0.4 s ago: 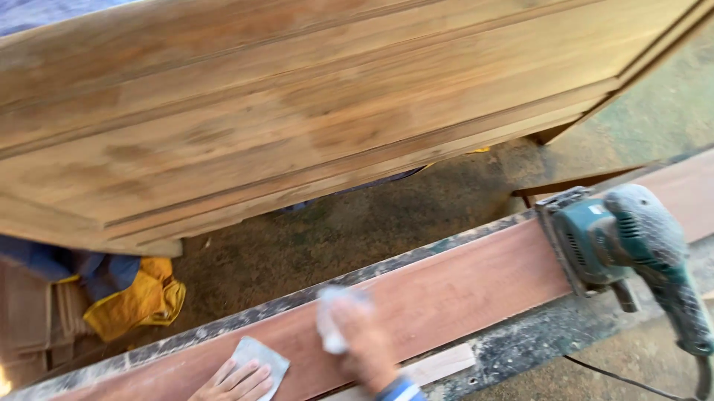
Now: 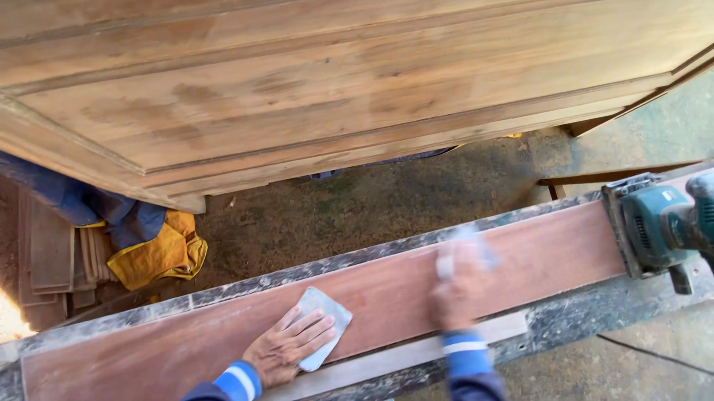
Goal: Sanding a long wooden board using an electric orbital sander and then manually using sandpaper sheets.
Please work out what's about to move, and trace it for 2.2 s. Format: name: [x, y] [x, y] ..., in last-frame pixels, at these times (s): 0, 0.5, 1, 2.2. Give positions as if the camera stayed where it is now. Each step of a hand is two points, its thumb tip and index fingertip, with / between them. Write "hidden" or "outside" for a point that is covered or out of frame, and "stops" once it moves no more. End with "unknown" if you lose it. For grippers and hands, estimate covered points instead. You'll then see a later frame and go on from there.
gray sandpaper sheet: [321, 326] [211, 340] [208, 337] [338, 314]
gray sandpaper sheet: [466, 252] [471, 294] [444, 319] [421, 302]
left hand: [310, 355]/[333, 330] [202, 368]/[224, 343] [199, 362]/[220, 339] [324, 344]/[343, 318]
right hand: [451, 274]/[455, 246] [440, 301]/[450, 280] [410, 327]/[413, 309] [395, 305]/[404, 285]

